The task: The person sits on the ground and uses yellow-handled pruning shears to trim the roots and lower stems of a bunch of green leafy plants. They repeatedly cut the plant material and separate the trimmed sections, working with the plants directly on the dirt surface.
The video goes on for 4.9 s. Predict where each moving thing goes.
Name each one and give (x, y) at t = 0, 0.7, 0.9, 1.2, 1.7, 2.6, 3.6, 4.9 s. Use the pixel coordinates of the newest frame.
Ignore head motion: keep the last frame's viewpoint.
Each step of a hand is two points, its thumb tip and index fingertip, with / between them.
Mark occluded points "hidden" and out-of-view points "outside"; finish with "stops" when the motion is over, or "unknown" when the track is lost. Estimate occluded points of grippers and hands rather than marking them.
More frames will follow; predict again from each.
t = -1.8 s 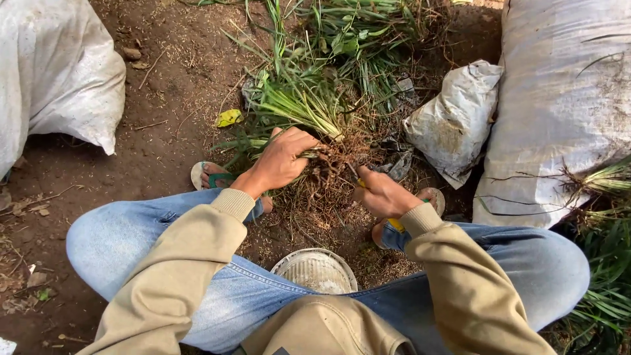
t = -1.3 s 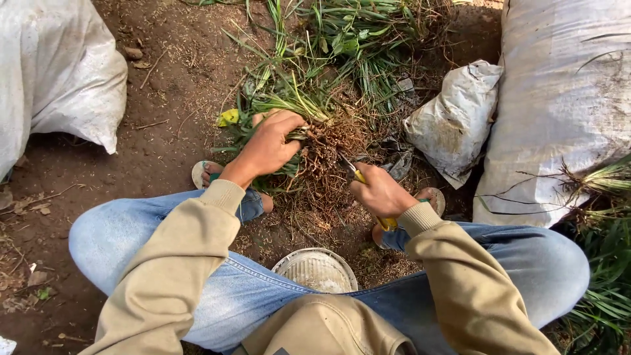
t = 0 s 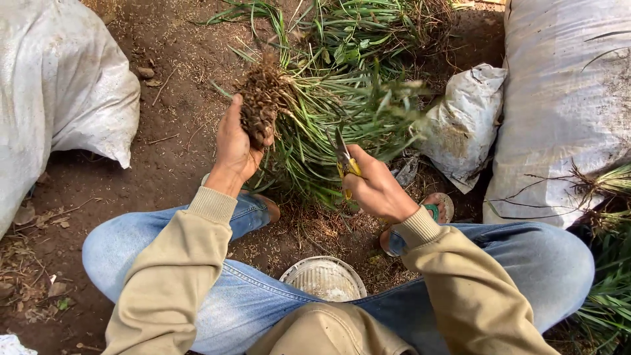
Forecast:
yellow-handled pruning shears: (347, 166) (354, 169) (354, 171) (351, 175) (354, 177) (348, 179) (338, 184) (346, 206)
green leafy plant clump with knobby brown roots: (291, 108) (310, 116) (310, 106) (303, 104) (308, 108) (304, 124) (305, 113) (315, 122)
left hand: (240, 94)/(256, 101) (304, 134)/(295, 110) (308, 144)/(304, 116) (316, 156)/(312, 133) (321, 169)/(334, 159) (310, 135)/(295, 135) (319, 155)/(318, 161) (321, 166)/(323, 165)
right hand: (349, 183)/(336, 160) (357, 186)/(345, 162) (355, 188)/(348, 168) (351, 189)/(349, 171) (347, 189)/(351, 178) (347, 191)/(347, 178) (329, 194)/(333, 179) (330, 193)/(330, 200)

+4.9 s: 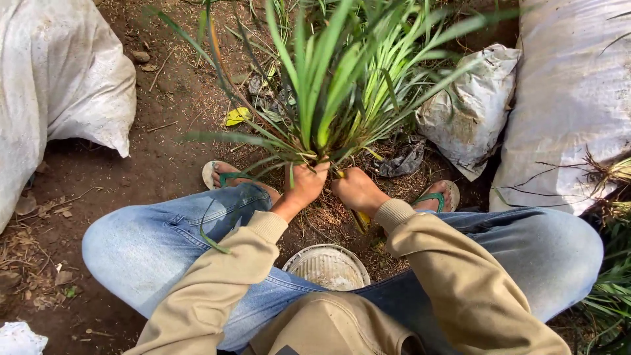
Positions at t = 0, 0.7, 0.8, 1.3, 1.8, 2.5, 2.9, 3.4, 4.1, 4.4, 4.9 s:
yellow-handled pruning shears: (353, 199) (356, 207) (358, 210) (363, 204) (345, 205) (355, 216) (351, 191) (371, 151) (395, 142) (397, 138) (404, 137)
green leafy plant clump with knobby brown roots: (320, 113) (332, 122) (339, 123) (345, 121) (264, 114) (313, 123) (266, 113) (316, 124) (351, 123) (354, 118) (355, 116)
green grassy plant clump: hidden hidden hidden hidden (328, 107) (379, 129) (396, 104) stops
left hand: (327, 159)/(329, 157) (328, 164)/(325, 155) (332, 166)/(325, 153) (326, 161)/(327, 151) (295, 138)/(296, 144) (328, 164)/(332, 162) (295, 136)/(296, 129) (324, 149)/(323, 130) (225, 281)/(251, 270) (153, 307)/(169, 292) outside/(25, 321)
right hand: (336, 186)/(336, 193) (340, 192)/(335, 196) (342, 192)/(336, 200) (339, 182)/(337, 193) (339, 202)/(339, 190) (336, 195)/(335, 199) (341, 190)/(340, 183) (343, 164)/(349, 143) (377, 149)/(380, 133) (381, 147)/(383, 128) (384, 145)/(387, 125)

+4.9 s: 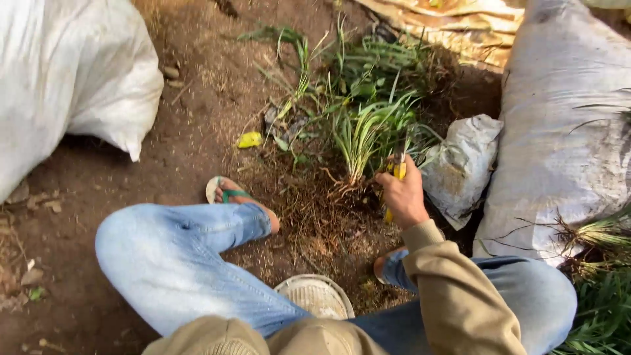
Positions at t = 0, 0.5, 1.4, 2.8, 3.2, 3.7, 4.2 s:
yellow-handled pruning shears: (397, 172) (379, 177) (349, 200) (344, 211) (340, 213) (338, 216) (366, 192)
green leafy plant clump with knobby brown roots: (357, 150) (337, 158) (260, 145) (299, 145) (264, 159) (273, 144) (271, 150)
left hand: (72, 331)/(71, 294) (324, 183)/(314, 180) (277, 168)/(269, 167) (304, 176)/(300, 158) (279, 168)/(271, 172) (294, 175)/(285, 163) (279, 162)/(282, 166)
right hand: (380, 177)/(383, 160) (361, 184)/(362, 168) (350, 216)/(343, 200) (341, 222)/(339, 219) (342, 225)/(332, 200) (338, 226)/(327, 213) (350, 190)/(351, 187)

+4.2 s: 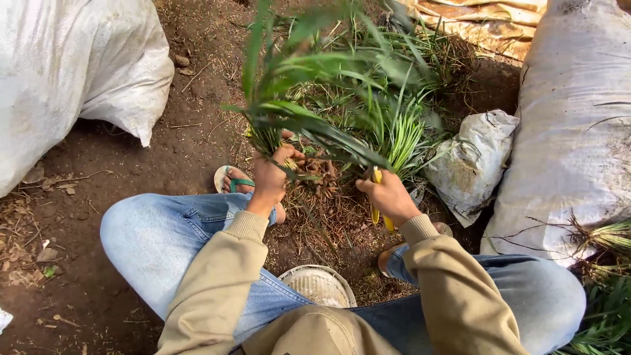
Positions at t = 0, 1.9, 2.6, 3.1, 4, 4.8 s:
yellow-handled pruning shears: (377, 185) (433, 146) (405, 206) (356, 203) (365, 199) (354, 190)
green leafy plant clump with knobby brown roots: (284, 133) (377, 122) (305, 157) (320, 152) (340, 161) (334, 162)
left hand: (291, 146)/(294, 151) (340, 231)/(332, 242) (314, 150)/(309, 147) (325, 153)/(325, 141) (344, 182)/(335, 172) (329, 150)/(330, 152)
right hand: (360, 182)/(362, 179) (416, 157)/(439, 135) (392, 204)/(396, 193) (355, 218)/(347, 190) (357, 202)/(359, 183) (347, 198)/(346, 185)

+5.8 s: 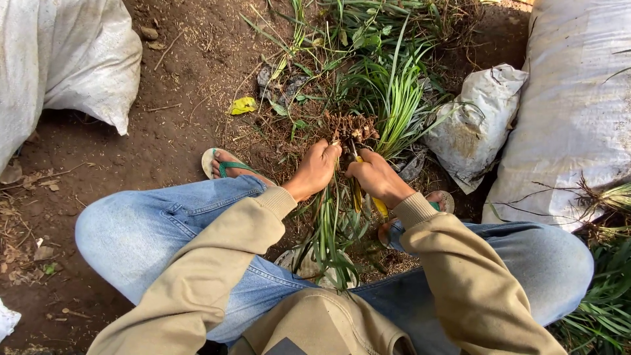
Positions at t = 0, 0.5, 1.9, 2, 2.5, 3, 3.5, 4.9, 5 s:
yellow-handled pruning shears: (361, 177) (361, 170) (403, 121) (408, 120) (428, 129) (424, 139) (437, 155) outside outside
green leafy plant clump with knobby brown roots: (335, 177) (335, 166) (332, 161) (332, 160) (354, 151) (340, 133) (229, 96) (315, 120) (315, 120)
left hand: (334, 146)/(338, 157) (335, 134)/(339, 143) (345, 132)/(346, 145) (350, 143)/(349, 149) (351, 146)/(357, 148) (314, 116)/(307, 114) (233, 76)/(231, 71) (304, 125)/(290, 136) (305, 146)/(297, 152)
right hand: (348, 173)/(356, 156) (348, 168)/(351, 169) (364, 134)/(391, 106) (371, 138)/(392, 111) (400, 156)/(404, 123) (392, 157)/(404, 135) (409, 157)/(427, 150) outside outside

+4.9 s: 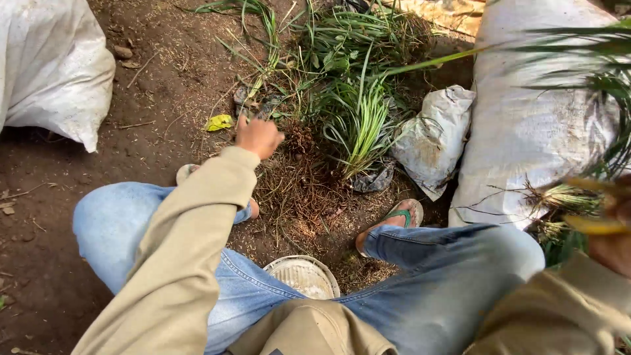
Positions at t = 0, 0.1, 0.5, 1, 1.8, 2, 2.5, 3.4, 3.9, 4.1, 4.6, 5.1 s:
yellow-handled pruning shears: (594, 207) (610, 245) (504, 321) (518, 167) (336, 161) (343, 163) (342, 179) (353, 181) (353, 191) (358, 197) (344, 184) (350, 172)
green grassy plant clump: (363, 136) (363, 136) (363, 136) (349, 119) (286, 93) (305, 109) (304, 119) (317, 110) (316, 115) (311, 118) (299, 117) (264, 101)
left hand: (280, 138)/(267, 149) (281, 158)/(273, 164) (325, 186)/(323, 180) (339, 172)/(334, 161) (318, 164)/(302, 141) (307, 167)/(301, 147) (324, 161)/(308, 165) (318, 156)/(311, 158) (314, 158)/(312, 160) (306, 149)/(326, 143) (295, 138)/(300, 141) (271, 140)/(271, 138)
right hand: (570, 226)/(600, 185) (612, 247)/(609, 219) (512, 279)/(517, 292) (522, 154)/(532, 131) (305, 158)/(327, 133) (314, 155)/(327, 143) (309, 170)/(327, 153) (327, 155)/(350, 137) (333, 156)/(344, 147) (345, 155)/(347, 153) (327, 175)/(331, 152) (343, 187)/(339, 158)

